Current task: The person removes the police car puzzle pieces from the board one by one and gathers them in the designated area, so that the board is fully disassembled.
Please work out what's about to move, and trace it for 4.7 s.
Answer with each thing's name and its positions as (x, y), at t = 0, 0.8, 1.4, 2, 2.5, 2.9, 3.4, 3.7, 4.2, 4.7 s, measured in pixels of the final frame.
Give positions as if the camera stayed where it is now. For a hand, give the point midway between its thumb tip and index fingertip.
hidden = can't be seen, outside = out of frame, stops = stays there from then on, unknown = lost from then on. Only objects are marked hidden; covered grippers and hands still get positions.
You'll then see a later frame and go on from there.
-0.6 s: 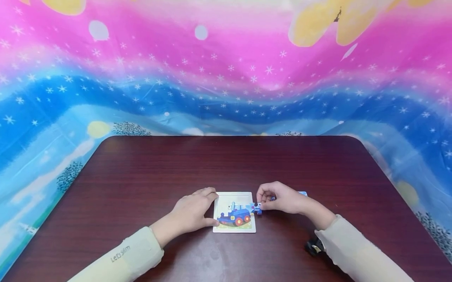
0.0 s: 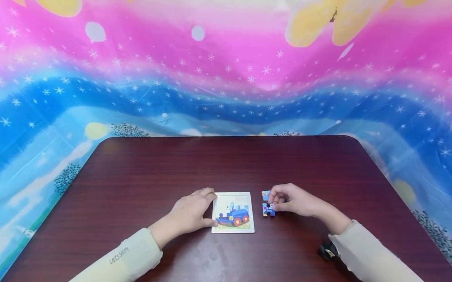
right hand: (274, 207) (277, 209) (274, 204) (247, 205) (238, 209) stops

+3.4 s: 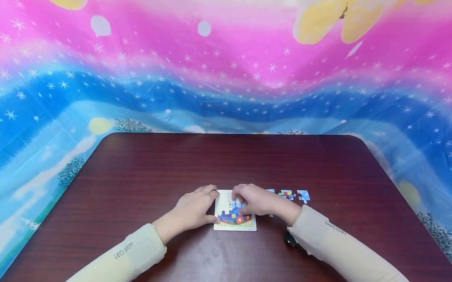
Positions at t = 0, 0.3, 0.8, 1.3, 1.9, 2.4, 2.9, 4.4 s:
blue car window puzzle piece with yellow badge: (234, 208) (235, 208) (234, 207) (235, 207) (233, 207) (236, 206) (240, 203) (270, 194)
right hand: (238, 209) (238, 209) (238, 209) (237, 207) (237, 205) (239, 202) (243, 199) (275, 189)

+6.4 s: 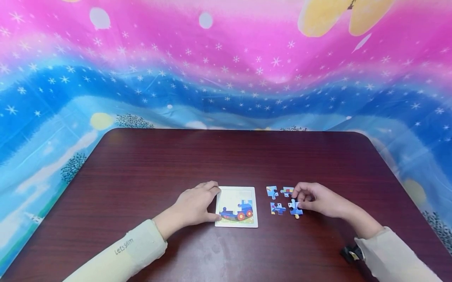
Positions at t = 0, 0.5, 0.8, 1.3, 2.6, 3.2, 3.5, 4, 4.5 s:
right hand: (298, 202) (297, 199) (283, 197) (256, 200) (245, 213) (246, 212) (246, 210) (245, 205) (246, 204)

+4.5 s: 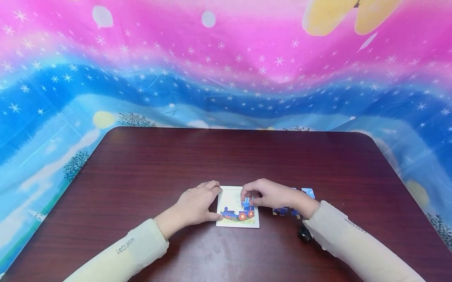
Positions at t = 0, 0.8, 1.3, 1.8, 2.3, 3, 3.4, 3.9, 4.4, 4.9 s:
blue car rear puzzle piece: (248, 203) (258, 200) (270, 197) (288, 194) (302, 196) (313, 205) (314, 209) stops
right hand: (247, 205) (257, 198) (269, 196) (288, 194) (302, 194) (312, 202) (312, 206) (314, 202) (300, 196) (268, 195)

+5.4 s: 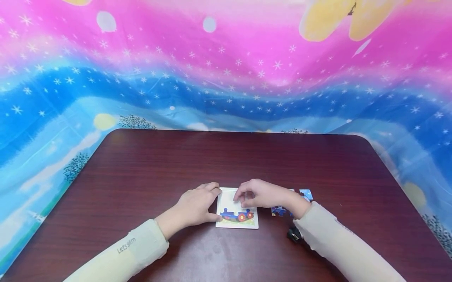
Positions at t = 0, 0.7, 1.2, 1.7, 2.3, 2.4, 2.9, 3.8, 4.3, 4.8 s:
blue and yellow car bumper corner puzzle piece: (226, 216) (226, 216) (226, 216) (226, 216) (227, 215) (227, 215) (230, 215) (232, 212) (239, 208) (252, 205)
right hand: (240, 205) (232, 214) (233, 214) (233, 214) (231, 212) (231, 212) (232, 212) (236, 208) (243, 203) (256, 200)

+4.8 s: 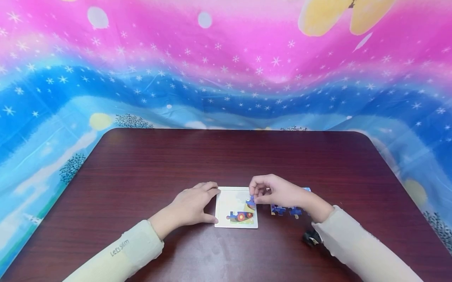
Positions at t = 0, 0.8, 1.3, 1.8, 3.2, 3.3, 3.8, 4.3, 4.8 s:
blue and yellow car bumper corner puzzle piece: (251, 204) (273, 212) (278, 222) (281, 227) stops
right hand: (255, 200) (277, 205) (282, 214) (284, 220) (251, 211) (250, 211) (243, 217) stops

